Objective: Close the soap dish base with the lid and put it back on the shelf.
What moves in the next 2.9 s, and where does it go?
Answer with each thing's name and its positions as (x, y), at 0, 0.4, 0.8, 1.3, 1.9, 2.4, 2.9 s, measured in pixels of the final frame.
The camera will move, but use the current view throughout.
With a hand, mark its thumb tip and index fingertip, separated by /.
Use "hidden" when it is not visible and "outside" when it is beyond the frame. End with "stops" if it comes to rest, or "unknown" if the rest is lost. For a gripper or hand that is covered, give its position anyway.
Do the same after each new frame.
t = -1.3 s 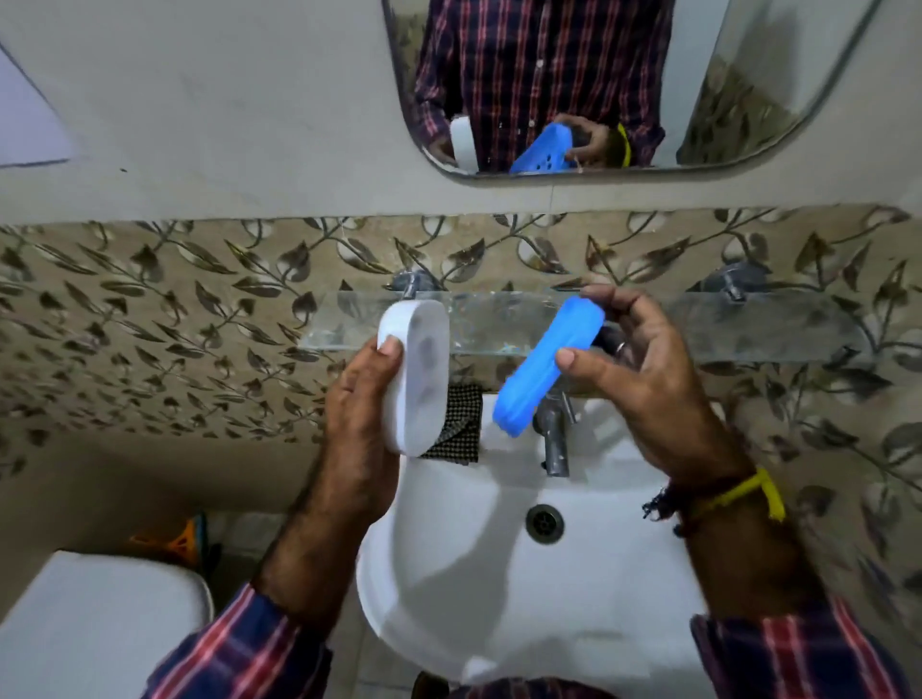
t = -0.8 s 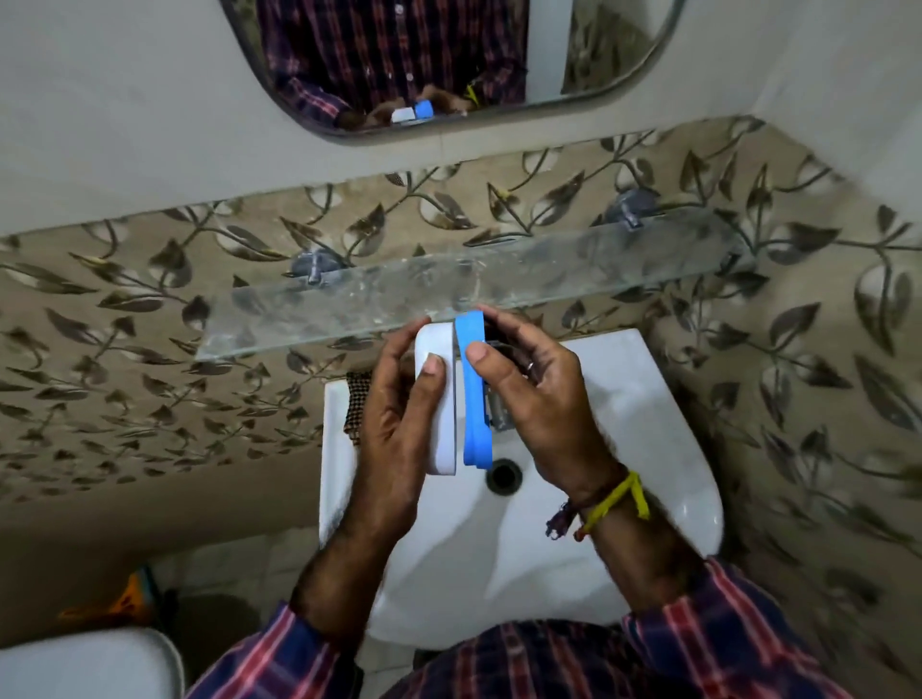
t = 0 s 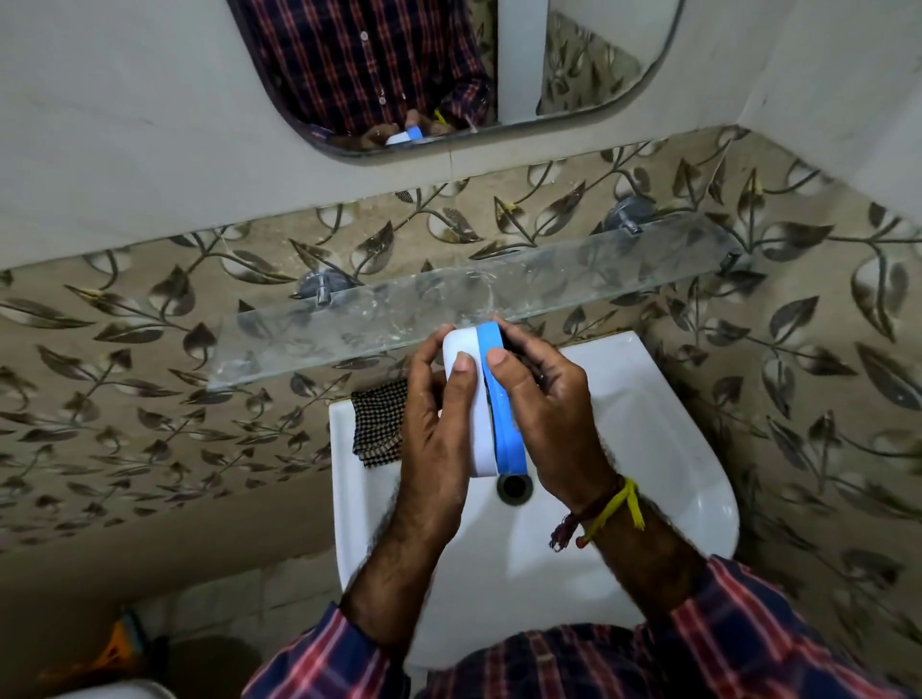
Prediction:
white soap dish lid: (468, 401) (477, 408) (488, 411) (487, 409) (510, 360) (450, 255) (471, 270)
blue soap dish base: (500, 399) (503, 410) (513, 411) (516, 412) (534, 373) (460, 293) (477, 306)
left hand: (464, 361)/(459, 332) (471, 369)/(465, 342) (480, 374)/(462, 345) (491, 367)/(468, 343) (495, 394)/(449, 338) (440, 308)/(363, 216) (457, 314)/(394, 228)
right hand: (492, 354)/(493, 323) (493, 365)/(488, 337) (499, 368)/(490, 354) (500, 358)/(481, 356) (531, 318)/(535, 304) (484, 277)/(499, 238) (503, 294)/(524, 249)

